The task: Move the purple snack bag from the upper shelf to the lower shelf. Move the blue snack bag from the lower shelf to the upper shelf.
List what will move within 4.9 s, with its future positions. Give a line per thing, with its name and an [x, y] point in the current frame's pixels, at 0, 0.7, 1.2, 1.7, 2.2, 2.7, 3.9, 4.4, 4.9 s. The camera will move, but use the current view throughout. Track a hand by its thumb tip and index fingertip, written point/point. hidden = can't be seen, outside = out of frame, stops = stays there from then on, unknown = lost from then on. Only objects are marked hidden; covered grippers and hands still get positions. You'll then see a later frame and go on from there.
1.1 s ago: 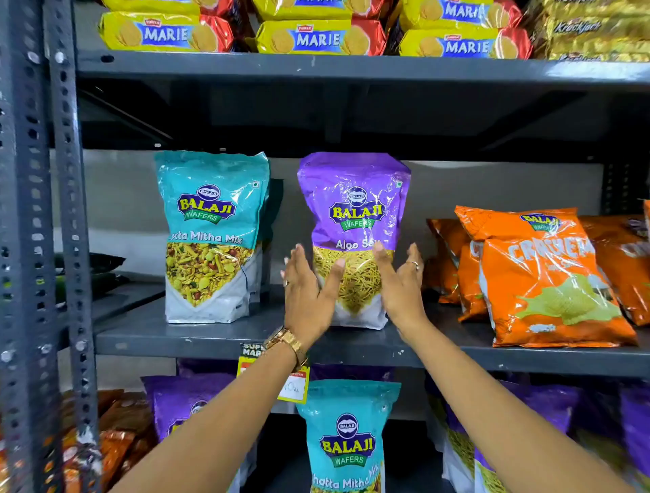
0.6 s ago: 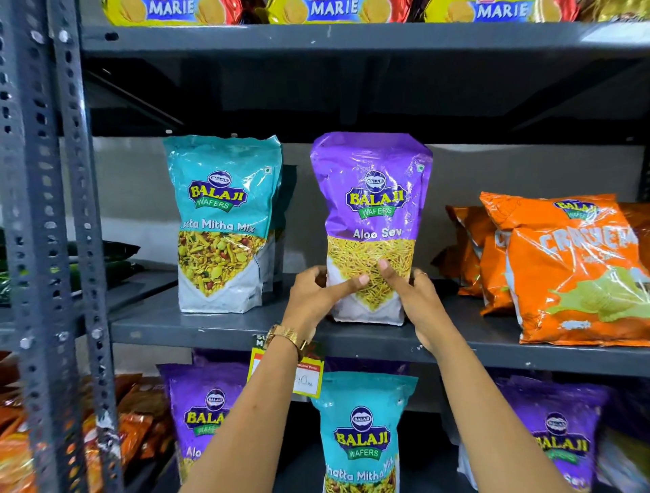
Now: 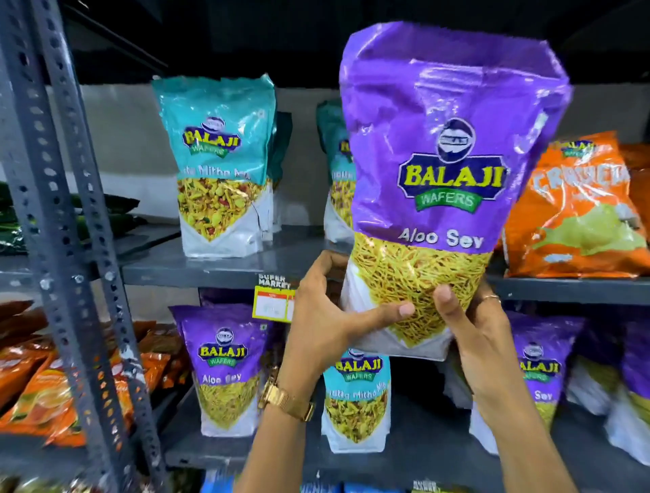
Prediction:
purple Balaji Aloo Sev snack bag: [439, 198] [452, 401] [441, 388] stops
teal Balaji Khatta Mitha Mix snack bag: [357, 386] [357, 386] [357, 386] [354, 374] [329, 413] [345, 415] [362, 172] stops
left hand: [404, 315]/[363, 278] [445, 456]/[417, 414] [411, 430]/[402, 409] [352, 427]/[333, 399] [325, 473]/[307, 438] outside/[308, 442] [348, 216]/[337, 210] [350, 221]/[337, 213] [349, 219]/[323, 216]
right hand: [440, 293]/[432, 265] [447, 452]/[459, 428] [453, 432]/[474, 431] [366, 411]/[374, 397] [345, 456]/[359, 436] [359, 484]/[386, 457] [372, 211]/[391, 211] [376, 217]/[393, 215] [382, 216]/[398, 221]

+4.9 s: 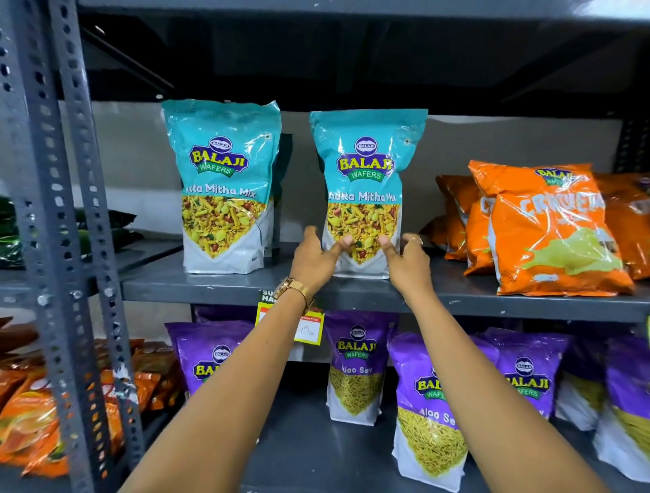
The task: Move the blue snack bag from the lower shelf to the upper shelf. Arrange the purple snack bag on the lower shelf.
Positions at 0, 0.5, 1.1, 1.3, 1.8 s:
purple Balaji Aloo Sev snack bag: [435, 409] [435, 409] [434, 402] [398, 401] [365, 390]
teal Balaji Khatta Mitha Mix snack bag: [365, 193] [366, 228] stops
left hand: [350, 237]/[324, 234] [381, 370]/[375, 350] [430, 444]/[397, 417] [399, 447]/[368, 423] [364, 441]/[338, 421]
right hand: [381, 234]/[395, 239] [440, 368]/[442, 360] [428, 454]/[443, 436] [396, 449]/[410, 433] [363, 435]/[379, 420]

